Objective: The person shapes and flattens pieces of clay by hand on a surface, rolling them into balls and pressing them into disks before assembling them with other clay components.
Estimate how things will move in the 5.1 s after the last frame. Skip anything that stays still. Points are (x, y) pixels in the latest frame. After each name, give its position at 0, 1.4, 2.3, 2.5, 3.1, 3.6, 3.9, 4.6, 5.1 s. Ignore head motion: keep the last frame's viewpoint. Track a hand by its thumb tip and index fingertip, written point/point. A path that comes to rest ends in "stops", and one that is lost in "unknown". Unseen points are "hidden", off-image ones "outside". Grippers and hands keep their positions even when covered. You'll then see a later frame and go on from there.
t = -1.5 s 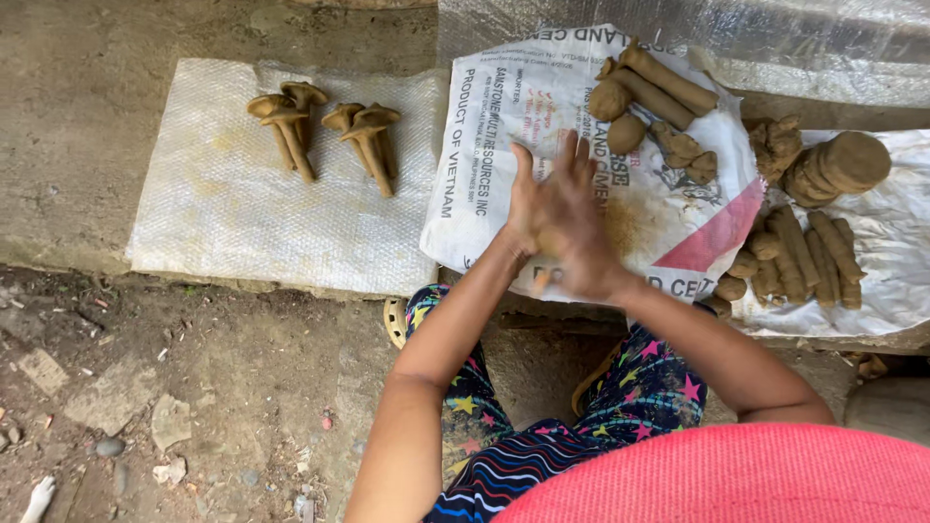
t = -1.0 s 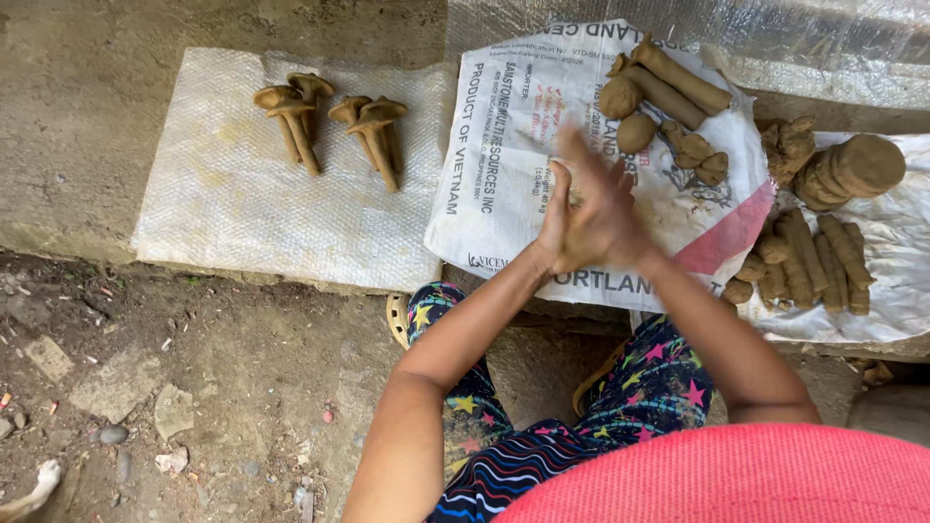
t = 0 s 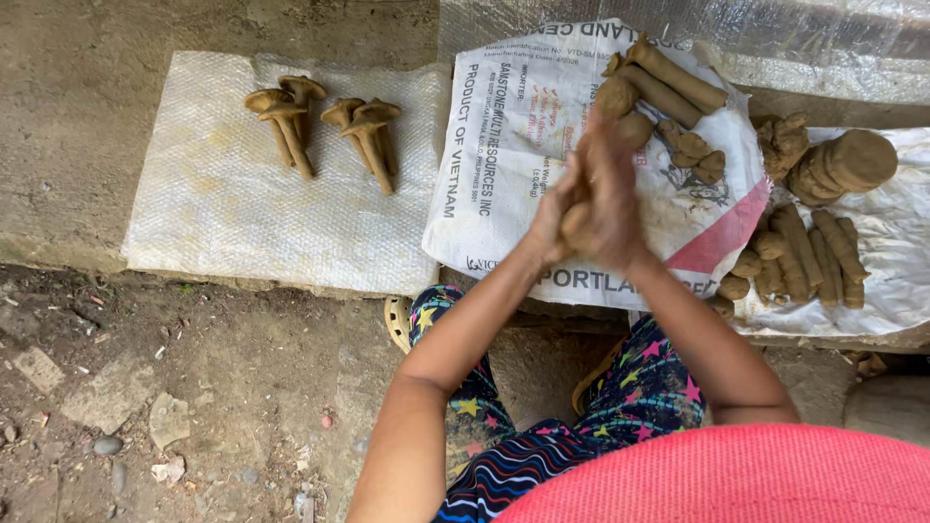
smooth brown clay ball: (577, 222) (582, 200) (586, 207) (582, 206) (579, 125) (581, 127) (582, 135) (569, 182) (571, 183)
left hand: (580, 166)/(584, 138) (567, 149)/(600, 143) (566, 147)/(584, 129) (522, 133)/(558, 106) (485, 134)/(516, 125) (501, 140)/(520, 136) (527, 134)/(531, 123) (549, 140)/(576, 164) (551, 140)/(581, 170)
right hand: (552, 209)/(576, 139) (586, 192)/(604, 113) (570, 208)/(596, 152) (557, 221)/(582, 177) (571, 147)/(583, 106) (608, 114)/(611, 70) (580, 160)/(576, 109) (569, 209)/(569, 163) (583, 210)/(581, 184)

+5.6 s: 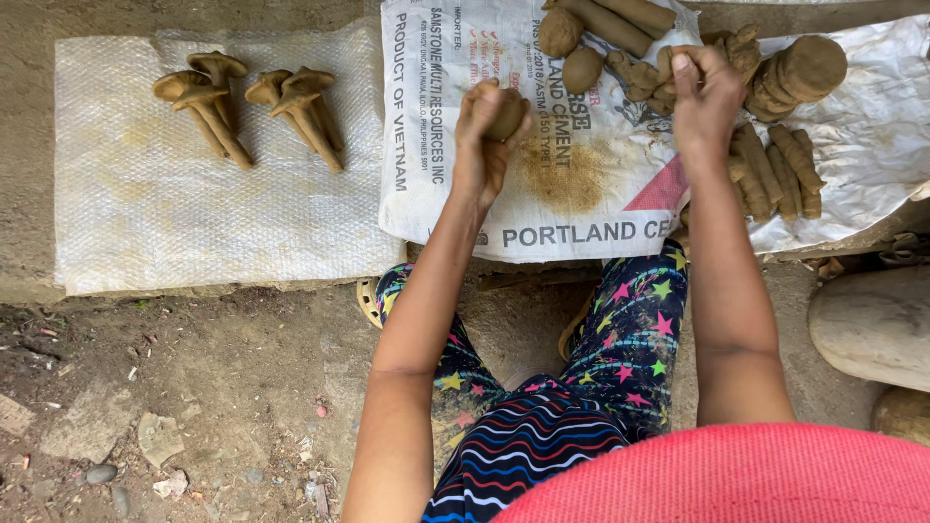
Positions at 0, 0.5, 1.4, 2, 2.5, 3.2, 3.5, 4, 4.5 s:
smooth brown clay ball: (501, 113) (531, 138) hidden hidden hidden hidden (538, 154) (537, 160) (541, 163)
left hand: (479, 92)/(496, 85) (547, 135)/(546, 102) (498, 128)/(523, 94) (502, 121)/(539, 89) (505, 135)/(541, 111) (536, 130)/(570, 125) (511, 116)/(557, 109) (518, 120)/(532, 139) (511, 119)/(529, 146)
right hand: (665, 63)/(667, 62) (572, 90)/(603, 50) (506, 149)/(543, 52) (493, 233)/(519, 112) (502, 211)/(493, 102) (480, 235)/(474, 131) (536, 166)/(552, 103) (543, 194)/(557, 136) (548, 164)/(576, 123)

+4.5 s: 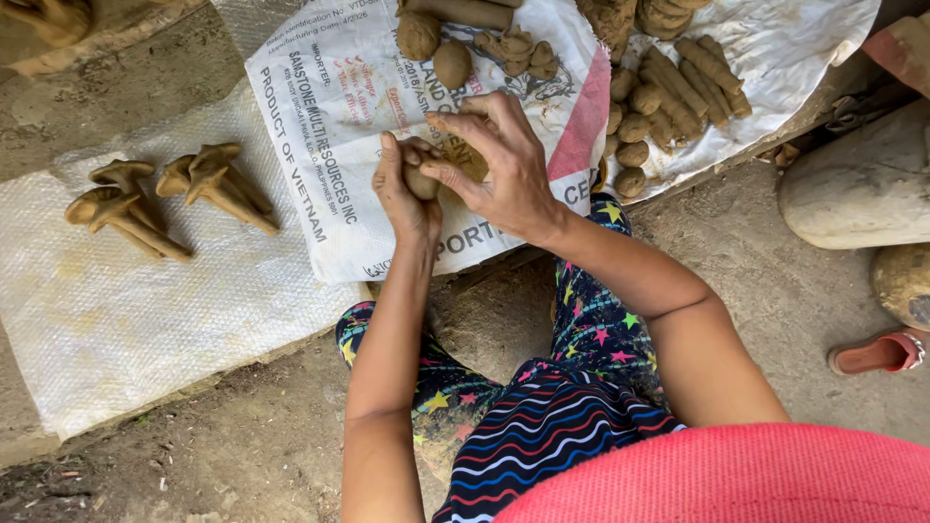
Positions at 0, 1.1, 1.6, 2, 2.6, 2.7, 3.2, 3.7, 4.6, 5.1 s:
smooth brown clay ball: (423, 177) (305, 90) stops
brown clay lump: (417, 36) hidden (405, 12) (386, 143) (402, 165) (402, 165) (400, 161) (380, 157) (418, 165) (403, 162)
left hand: (383, 142)/(413, 160) (315, 160)/(338, 146) (324, 142)/(338, 127) (324, 133)/(361, 97) (357, 129)/(406, 146) (355, 128)/(404, 143) (344, 132)/(400, 137) (316, 135)/(375, 127) (365, 136)/(412, 136) (339, 145)/(391, 135)
right hand: (426, 178)/(435, 130) (383, 61)/(349, 34) (384, 57)/outside (405, 185)/(381, 126) (407, 203)/(371, 156) (410, 200)/(377, 159) (417, 183)/(405, 171) (541, 50)/(533, 41) (427, 194)/(413, 148) (435, 196)/(440, 184)

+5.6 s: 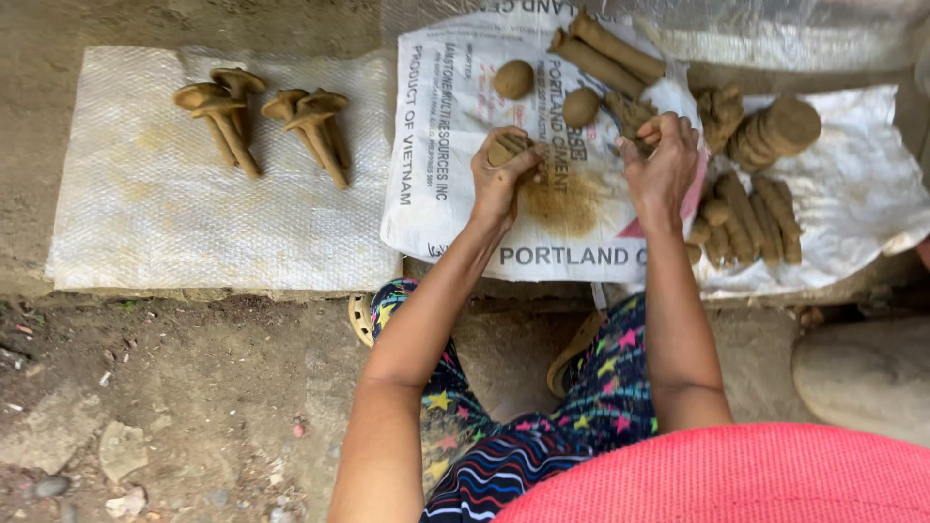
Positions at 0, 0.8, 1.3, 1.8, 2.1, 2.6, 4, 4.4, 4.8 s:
brown clay lump: (507, 151) (534, 196) (552, 226) (554, 210) (555, 200) hidden (512, 173) (548, 208) (531, 231)
left hand: (540, 147)/(526, 132) (534, 165)/(547, 147) (506, 166)/(529, 151) (478, 143)/(524, 117) (489, 152)/(532, 128) (539, 163)/(555, 181) (470, 126)/(515, 142) (527, 175)/(524, 114) (516, 163)/(551, 145)
right hand: (618, 145)/(641, 137) (496, 267)/(511, 168) (564, 192)/(562, 100) (474, 339)/(455, 265) (578, 205)/(540, 185) (559, 181)/(582, 95) (605, 180)/(630, 96) (569, 148)/(591, 74) (544, 248)/(559, 117)

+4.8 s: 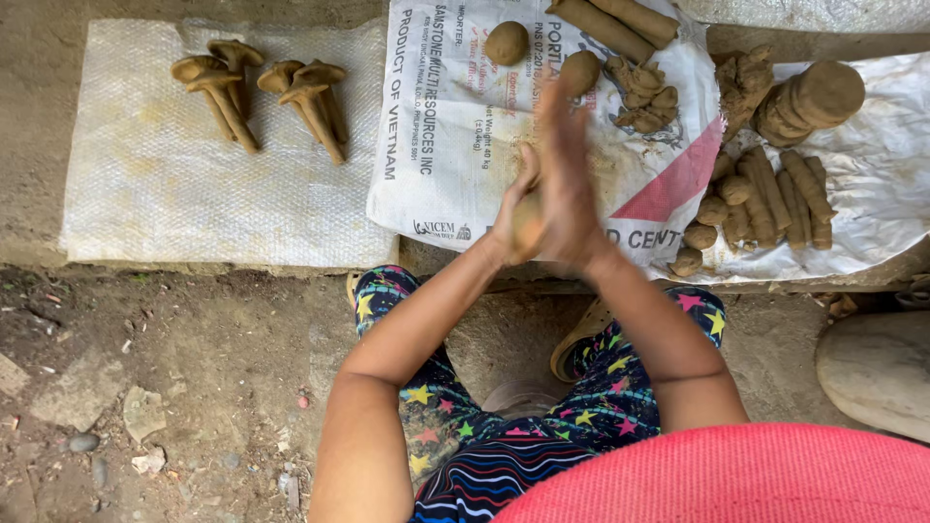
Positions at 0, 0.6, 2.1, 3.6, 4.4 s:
brown clay lump: (529, 221) (531, 164) (549, 167) (556, 160) (562, 170)
left hand: (515, 147)/(557, 126) (471, 125)/(530, 91) (517, 114)/(562, 114) (547, 235)/(562, 213) (548, 231)/(566, 219)
right hand: (535, 240)/(551, 98) (554, 181)/(532, 133) (551, 151)/(564, 115) (551, 203)/(551, 136) (550, 192)/(545, 163)

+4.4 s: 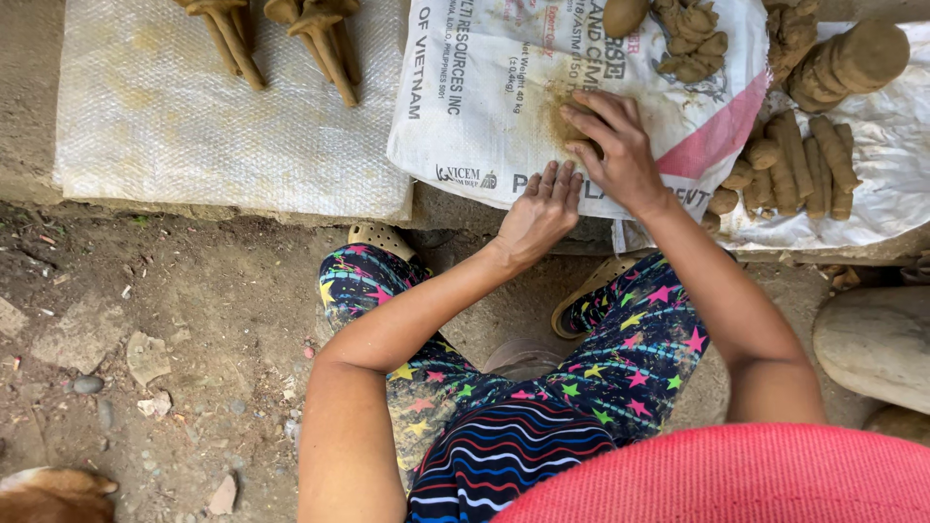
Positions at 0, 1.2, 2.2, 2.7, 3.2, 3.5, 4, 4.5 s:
brown clay lump: (578, 122) (570, 134) (575, 134) (575, 134) (575, 143) (574, 148) (574, 139) (574, 139)
left hand: (557, 189)/(577, 176) (557, 195)/(576, 178) (554, 198)/(570, 183) (555, 197)/(573, 184) (549, 217)/(568, 185) (556, 226)/(571, 185) (551, 221)/(569, 187) (548, 221)/(565, 188)
right hand: (565, 145)/(563, 112) (499, 98)/outside unknown

